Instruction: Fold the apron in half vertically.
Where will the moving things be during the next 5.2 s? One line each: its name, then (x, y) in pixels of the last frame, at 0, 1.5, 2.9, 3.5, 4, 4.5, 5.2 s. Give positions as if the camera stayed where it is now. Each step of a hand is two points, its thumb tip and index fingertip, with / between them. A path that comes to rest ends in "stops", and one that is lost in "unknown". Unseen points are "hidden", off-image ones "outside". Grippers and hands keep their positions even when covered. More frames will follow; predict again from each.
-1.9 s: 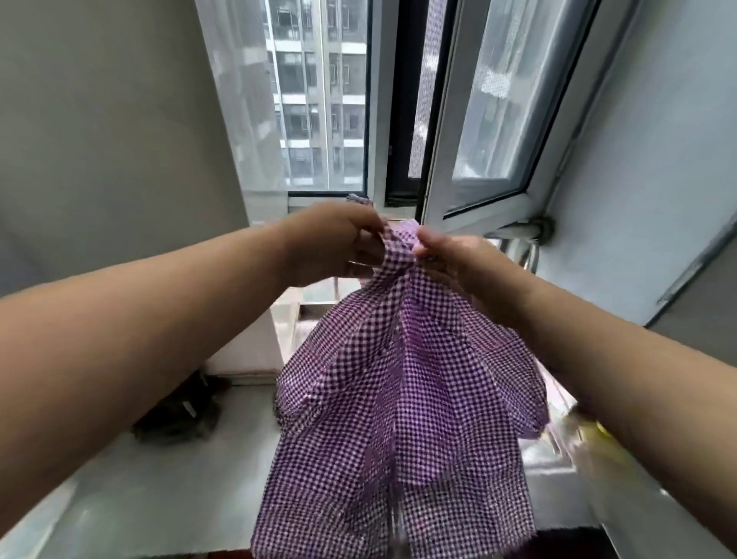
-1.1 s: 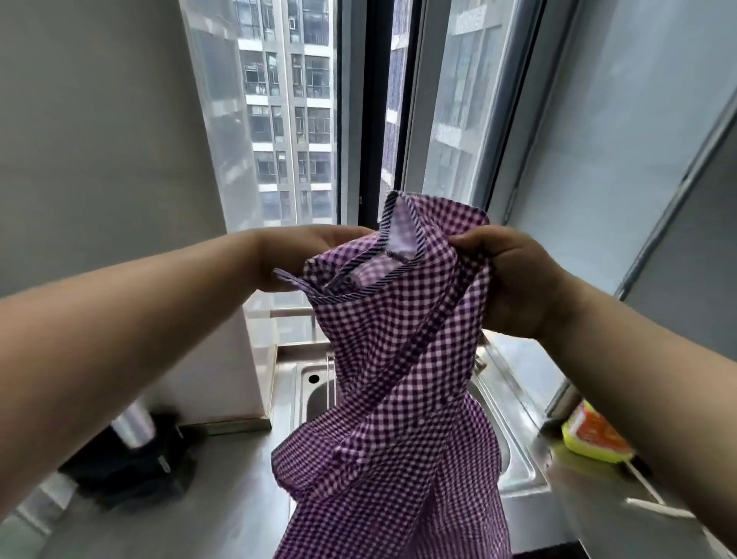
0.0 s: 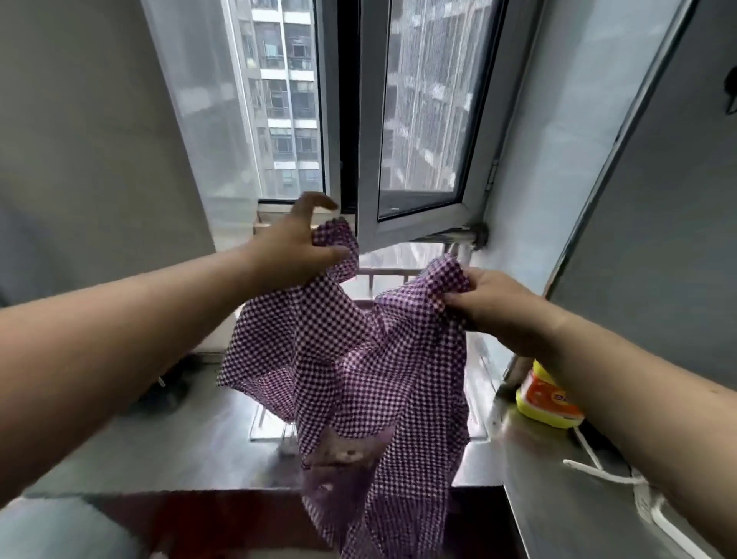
purple checkered apron: (368, 386) (281, 433) (412, 424) (389, 424) (378, 408) (380, 397) (366, 405)
left hand: (353, 257)/(338, 212) (283, 288)/(282, 307) (359, 349)/(367, 351) (286, 363)/(291, 373) (311, 336)/(327, 344) (337, 332)/(352, 335) (285, 372)/(287, 377)
right hand: (440, 297)/(428, 294) (356, 447)/(349, 477) (434, 365)/(431, 366) (425, 347)/(423, 354) (408, 339)/(405, 347) (392, 338)/(383, 322) (350, 328)/(347, 332)

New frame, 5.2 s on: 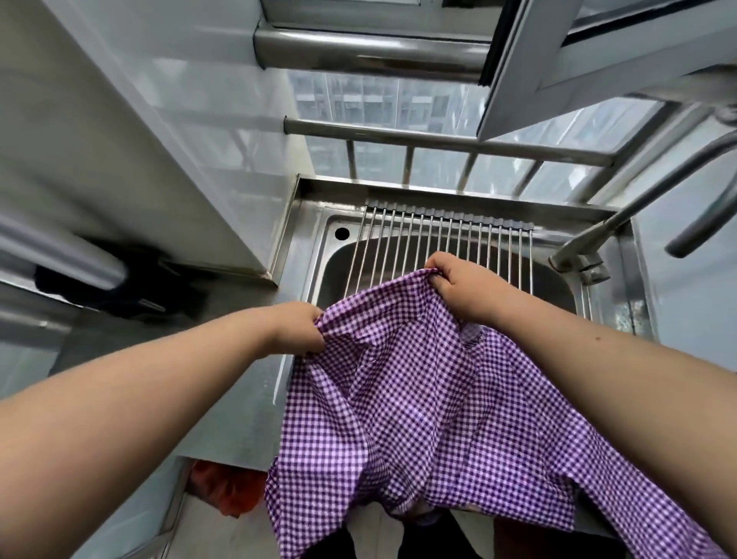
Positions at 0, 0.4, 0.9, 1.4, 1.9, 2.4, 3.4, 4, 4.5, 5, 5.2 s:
purple checkered apron: (443, 426) (423, 410) (414, 417) (400, 398) (401, 404) (403, 410) (398, 435) (390, 433) (391, 430) (400, 416) (404, 409)
left hand: (318, 344)/(322, 349) (199, 379)/(193, 382) (155, 336)/(156, 323) (281, 435)/(269, 435) (293, 447)/(308, 431) (326, 449)/(320, 440) (269, 465)/(283, 453) (275, 499)/(261, 509) (265, 450)/(254, 440) (292, 412)/(285, 389) (311, 397)/(307, 361)
right hand: (429, 273)/(423, 279) (410, 272)/(407, 276) (405, 296)/(399, 268) (388, 446)/(397, 411) (399, 478)/(400, 449) (421, 465)/(414, 451) (427, 457)/(417, 461) (426, 451)/(422, 453) (424, 452)/(425, 452) (467, 404)/(465, 396) (505, 396)/(497, 380)

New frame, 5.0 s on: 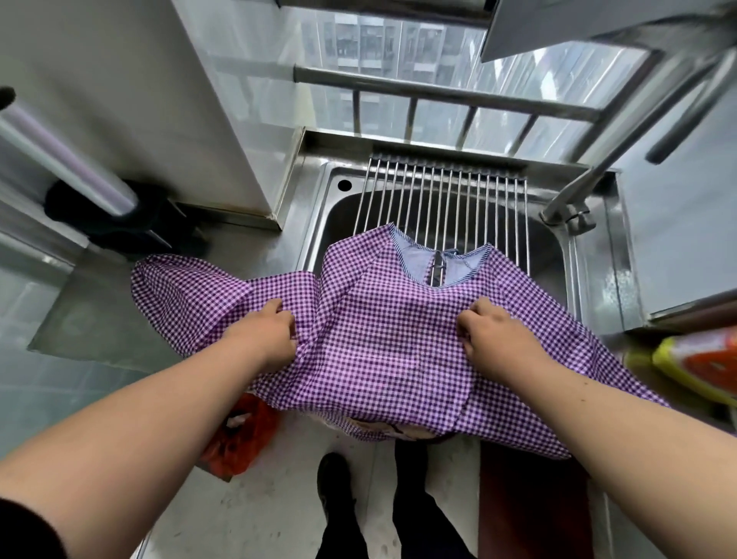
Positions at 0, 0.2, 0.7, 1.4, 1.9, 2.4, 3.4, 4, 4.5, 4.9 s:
purple checkered apron: (397, 346) (401, 340) (402, 346) (418, 329) (414, 326) (382, 326) (370, 330) (424, 337) (431, 345) (432, 348)
left hand: (294, 340)/(286, 324) (313, 327)/(309, 299) (347, 275)/(338, 253) (360, 216)/(353, 225) (363, 216)/(351, 221) (365, 234)/(356, 227) (273, 254)/(266, 269) (375, 263)/(379, 284) (378, 271)/(396, 278) (368, 292)/(381, 265)
right hand: (461, 334)/(459, 328) (496, 328)/(489, 315) (509, 298)/(528, 277) (540, 247)/(545, 259) (463, 250)/(463, 222) (369, 245)/(353, 210) (385, 253)/(391, 230) (378, 269)/(396, 287) (407, 293)/(402, 290) (403, 292)/(384, 285)

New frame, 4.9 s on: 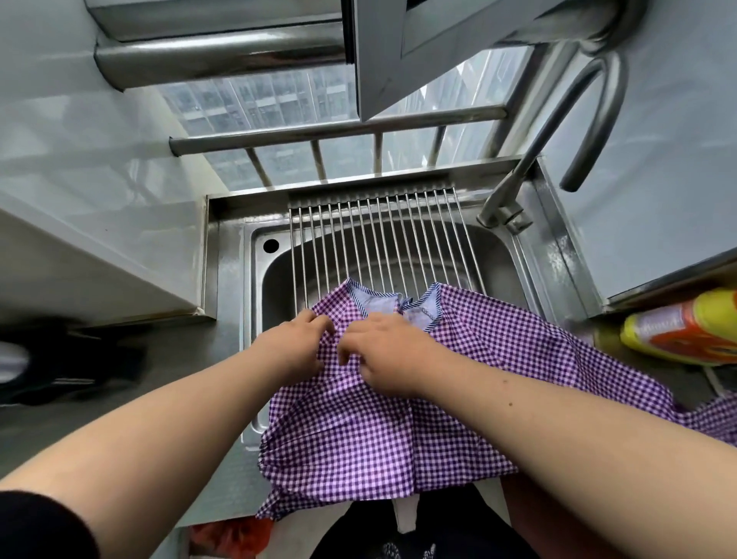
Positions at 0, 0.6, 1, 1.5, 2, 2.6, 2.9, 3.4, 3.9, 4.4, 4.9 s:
purple checkered apron: (409, 409) (412, 404) (415, 400) (414, 401) (417, 399) (418, 406) (419, 404) (397, 396) (373, 380) (372, 380) (369, 373)
left hand: (327, 363)/(333, 326) (321, 357)/(327, 330) (321, 352)/(328, 336) (320, 351)/(323, 337) (319, 353)/(294, 312) (310, 360)/(291, 334) (304, 361)/(285, 358) (258, 325)/(256, 337) (243, 315)/(251, 308) (249, 312)/(268, 300) (268, 319)/(270, 293)
right hand: (361, 366)/(339, 362) (443, 377)/(433, 381) (434, 365)/(452, 380) (475, 384)/(474, 394) (497, 338)/(505, 302) (523, 311)/(521, 315) (525, 309)/(527, 314) (498, 275)/(500, 285) (462, 260)/(470, 252) (375, 253)/(376, 250) (380, 247)/(361, 246)

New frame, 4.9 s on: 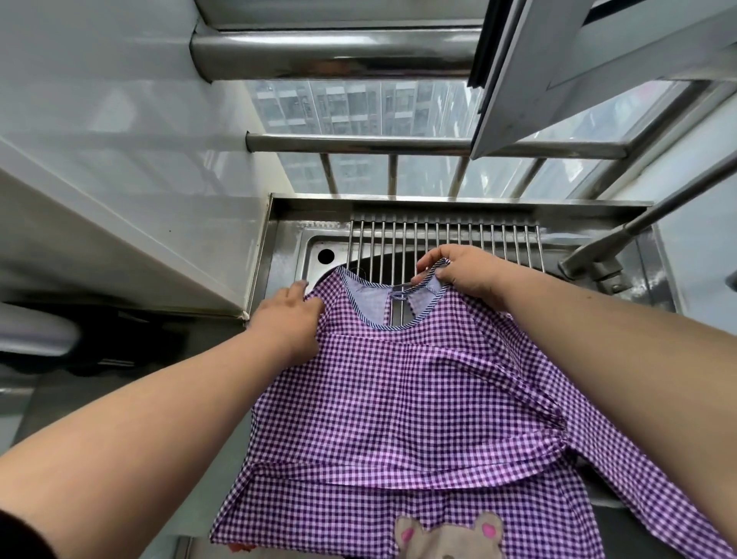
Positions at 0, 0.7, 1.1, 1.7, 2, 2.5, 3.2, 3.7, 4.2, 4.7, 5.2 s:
purple checkered apron: (409, 421) (422, 425) (418, 432) (445, 444) (444, 447) (462, 460) (490, 547) (454, 548) (417, 515) (397, 482) (390, 446)
left hand: (311, 337)/(318, 308) (418, 308)/(406, 304) (393, 288)/(386, 286) (481, 390)/(484, 373) (494, 406)/(508, 388) (544, 442)/(554, 422) (631, 457)/(617, 451) (505, 465)/(517, 464) (388, 412)/(394, 410) (315, 417)/(313, 416) (263, 397)/(253, 378)
right hand: (444, 282)/(423, 277) (442, 274)/(436, 269) (485, 332)/(493, 322) (624, 428)/(630, 415) (720, 544)/(721, 540) outside (684, 511)/(681, 500) (555, 458)/(545, 409) (459, 399)/(465, 392) (426, 388)/(442, 377) (474, 376)/(466, 328)

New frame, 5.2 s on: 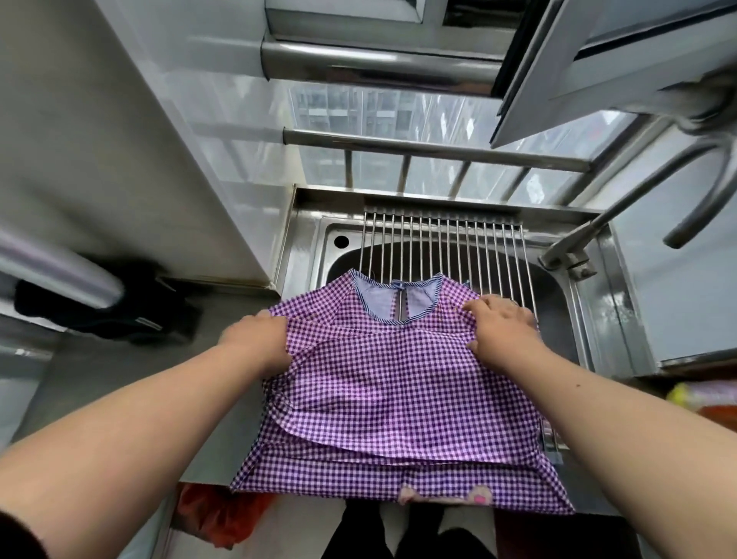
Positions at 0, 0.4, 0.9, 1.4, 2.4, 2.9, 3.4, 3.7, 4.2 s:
purple checkered apron: (403, 398) (403, 392) (407, 392) (417, 360) (415, 360) (406, 363) (413, 367) (413, 377) (406, 392)
left hand: (291, 354)/(279, 340) (321, 349)/(306, 286) (324, 329)/(321, 331) (354, 249)/(342, 255) (354, 349)/(359, 318) (340, 338)/(337, 328) (306, 390)/(303, 362) (276, 441)/(262, 401) (246, 484)/(222, 451)
right hand: (474, 340)/(467, 301) (480, 344)/(513, 298) (489, 333)/(503, 328) (523, 264)/(530, 273) (436, 349)/(440, 320) (444, 373)/(428, 354) (436, 454)/(430, 423) (428, 507)/(411, 464) (411, 526)/(398, 461)

